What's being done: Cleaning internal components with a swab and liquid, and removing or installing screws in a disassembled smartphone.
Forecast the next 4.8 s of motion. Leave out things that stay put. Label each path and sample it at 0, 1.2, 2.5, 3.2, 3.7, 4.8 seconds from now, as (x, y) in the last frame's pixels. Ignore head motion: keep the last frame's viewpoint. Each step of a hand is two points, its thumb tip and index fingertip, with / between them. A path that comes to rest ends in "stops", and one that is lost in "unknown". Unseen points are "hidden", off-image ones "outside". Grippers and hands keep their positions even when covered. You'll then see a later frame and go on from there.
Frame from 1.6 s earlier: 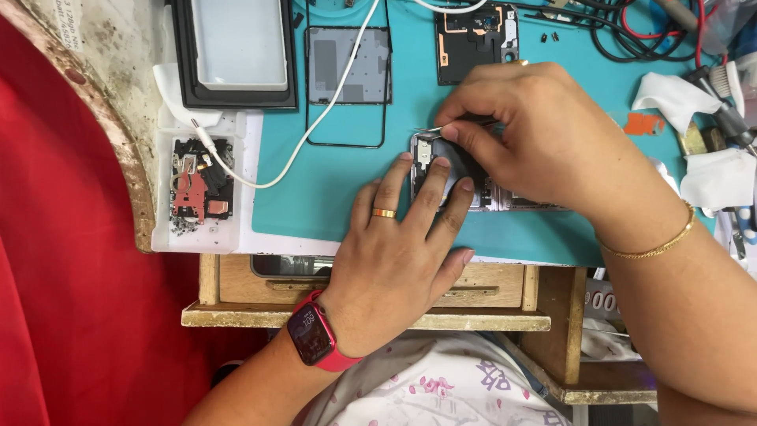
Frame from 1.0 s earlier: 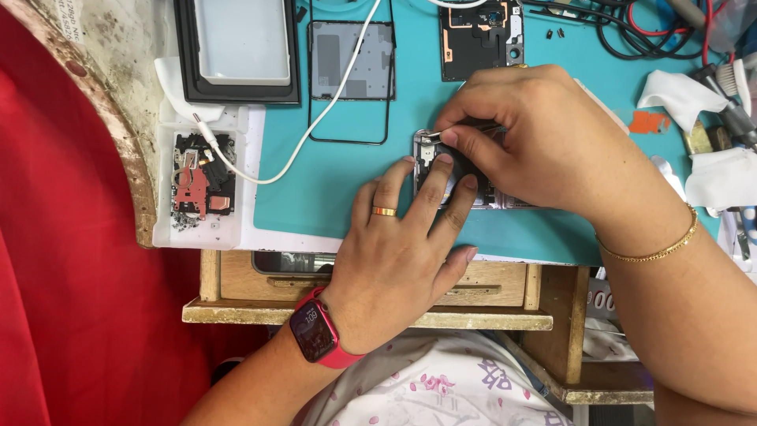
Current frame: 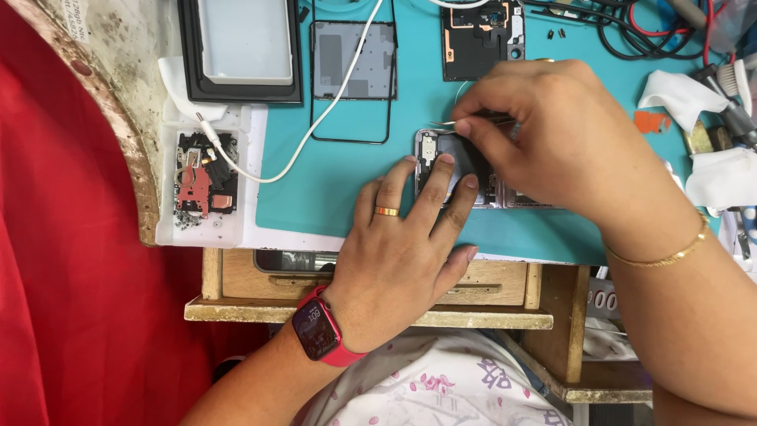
curved metal tweezers: (475, 120) (668, 217) (723, 245) stops
blue and white toothbrush: (742, 88) (742, 88) outside (557, 132) (594, 119) (626, 113)
right hand: (464, 122)/(460, 125) (648, 221)/(643, 208) (735, 120)/(710, 75) (509, 126)/(464, 118) (535, 121)/(484, 121) (571, 114)/(518, 113)

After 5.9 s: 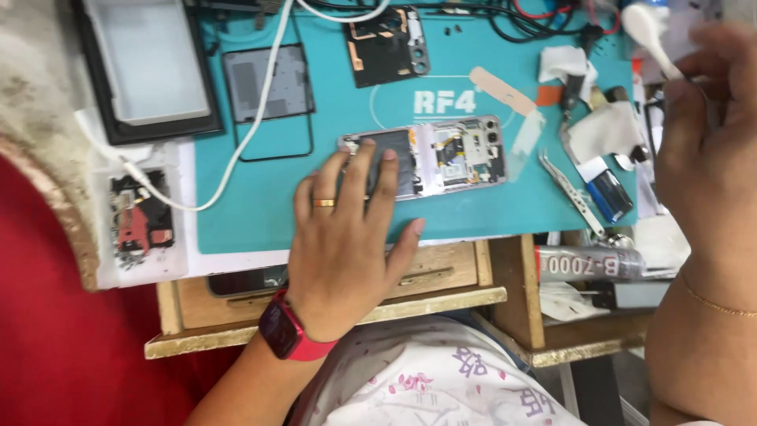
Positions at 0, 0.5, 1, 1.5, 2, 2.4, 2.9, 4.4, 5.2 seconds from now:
blue and white toothbrush: (686, 89) (648, 155) stops
black handheld tool with long thin metal shaft: hidden (644, 298) (638, 298) (577, 208) (540, 169) (535, 158) (533, 146) (522, 155) (520, 148)
left hand: (419, 218)/(391, 158) (420, 218)/(393, 159) (419, 221)/(393, 161) (417, 224)/(410, 168) stops
right hand: (684, 85)/(681, 59) (667, 243)/(656, 244) (629, 319)/(614, 278) (570, 224)/(554, 173) (529, 184)/(518, 138) (522, 174)/(510, 125) (523, 161)/(501, 113) (507, 167)/(491, 119) (508, 160)/(488, 113)

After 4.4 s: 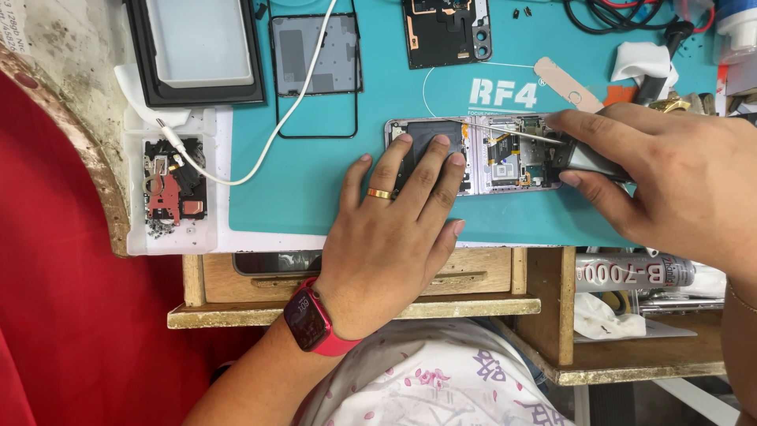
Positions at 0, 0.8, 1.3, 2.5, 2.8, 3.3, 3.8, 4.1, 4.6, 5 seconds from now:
black handheld tool with long thin metal shaft: (594, 159) (593, 151) (574, 148) (544, 147) (540, 159) (524, 199) (524, 199) (524, 194) (525, 181) (513, 203)
left hand: (461, 218)/(460, 157) (461, 217)/(459, 156) (461, 218)/(458, 157) (461, 215)/(457, 159) (460, 216)/(456, 158) (452, 213)/(438, 166) stops
right hand: (569, 169)/(558, 114) (570, 162)/(554, 107) (556, 162)/(539, 109) (527, 165)/(506, 101) (521, 172)/(512, 110) (510, 215)/(511, 144) (513, 215)/(511, 146) (513, 210)/(510, 140) (510, 195)/(506, 131) (502, 217)/(503, 147)

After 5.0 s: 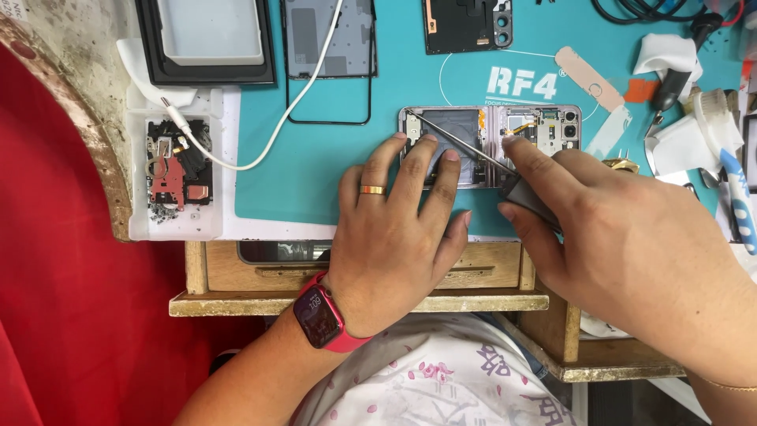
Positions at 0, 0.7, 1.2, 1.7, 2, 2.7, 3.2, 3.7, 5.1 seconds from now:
black handheld tool with long thin metal shaft: (530, 199) (543, 186) (538, 187) (537, 190) (541, 190) (613, 184) (668, 178) (637, 201) (371, 272)
left hand: (467, 207)/(453, 156) (465, 206)/(453, 157) (465, 207)/(453, 156) (467, 206)/(453, 155) (466, 206)/(454, 155) (400, 98)/(389, 101) (387, 82)/(401, 92) (437, 318)/(433, 332) (416, 249)/(395, 245)
right hand: (516, 213)/(519, 140) (527, 200)/(525, 129) (521, 204)/(520, 132) (521, 204)/(519, 133) (526, 201)/(526, 132) (587, 191)/(600, 121) (634, 182)/(653, 126) (613, 206)/(616, 144) (673, 210)/(703, 189)

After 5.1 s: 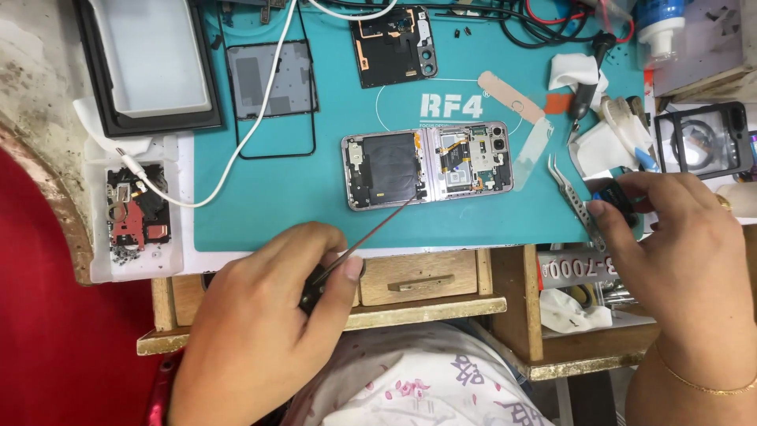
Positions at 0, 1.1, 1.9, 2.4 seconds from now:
blue and white toothbrush: (639, 151) (651, 161) (638, 157) (652, 153)
black handheld tool with long thin metal shaft: (315, 288) (263, 308) (268, 309) (305, 334)
left hand: (352, 263)/(339, 261) (301, 286)/(304, 280) (302, 287)/(300, 272) (355, 320)/(326, 281)
right hand: (603, 205)/(625, 184) (676, 172)/(702, 151) (653, 200)/(672, 196) unknown

